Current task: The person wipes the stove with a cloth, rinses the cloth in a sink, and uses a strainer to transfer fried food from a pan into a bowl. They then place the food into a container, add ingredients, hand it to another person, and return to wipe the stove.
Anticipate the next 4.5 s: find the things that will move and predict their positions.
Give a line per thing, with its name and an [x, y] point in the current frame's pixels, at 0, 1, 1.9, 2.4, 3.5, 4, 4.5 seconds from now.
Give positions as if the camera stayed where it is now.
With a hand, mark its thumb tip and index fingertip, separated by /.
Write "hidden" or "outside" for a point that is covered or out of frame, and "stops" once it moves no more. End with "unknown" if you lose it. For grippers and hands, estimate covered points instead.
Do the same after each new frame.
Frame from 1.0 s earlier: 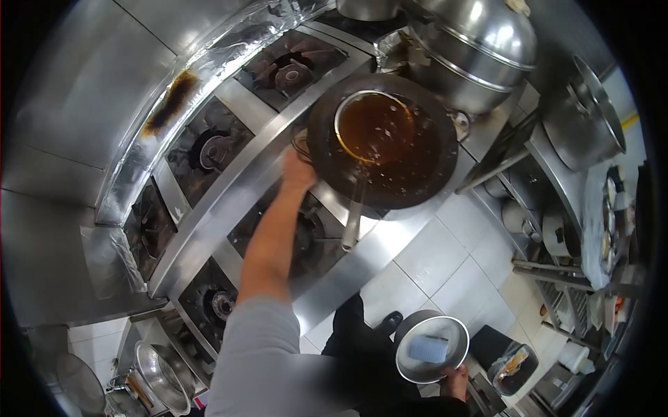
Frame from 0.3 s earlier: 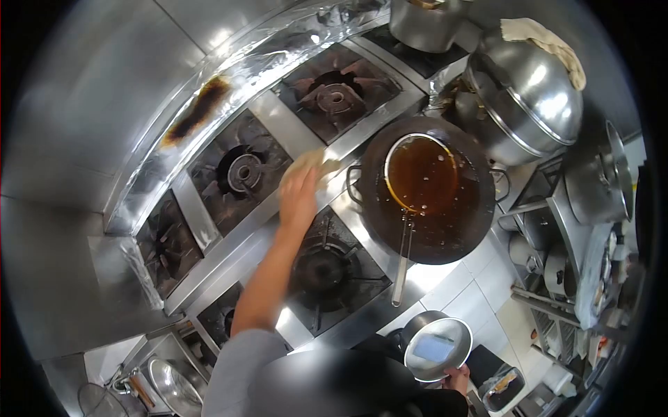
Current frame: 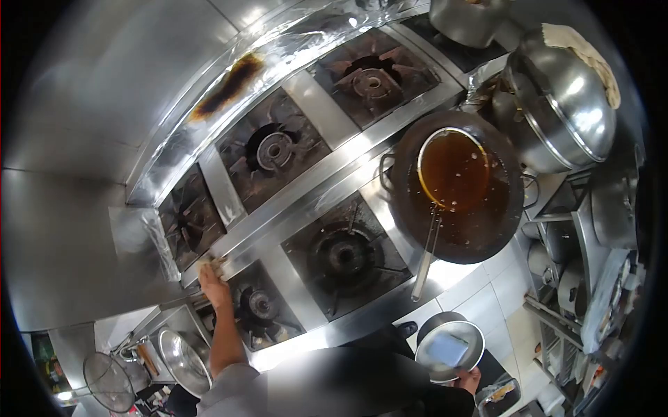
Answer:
small beige cloth: [209, 265] [286, 229] [369, 122] [433, 90] hidden hidden [312, 49]
small metal bowl with blue sponge: [449, 351] [292, 316] [296, 312] stops
left hand: [220, 267]/[220, 254] [290, 230]/[288, 226] [348, 130]/[359, 120] [437, 97]/[438, 94] unknown
right hand: [459, 369]/[462, 361] [322, 314]/[330, 317] [477, 321]/[474, 320] [499, 353]/[498, 354] unknown

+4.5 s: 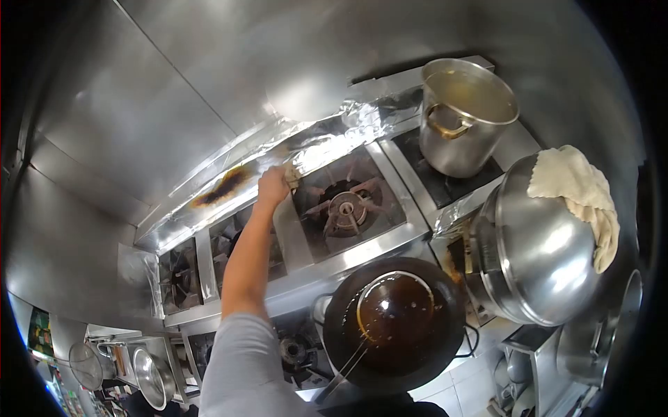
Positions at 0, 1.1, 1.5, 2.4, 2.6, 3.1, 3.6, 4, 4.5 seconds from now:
small beige cloth: [289, 174] [283, 220] [291, 242] [214, 255] [204, 256] [201, 237] [285, 191] [245, 204] [195, 255]
left hand: [286, 183]/[290, 177] [295, 230]/[296, 217] [294, 264]/[300, 256] unknown
right hand: [446, 416]/[444, 416] outside outside unknown

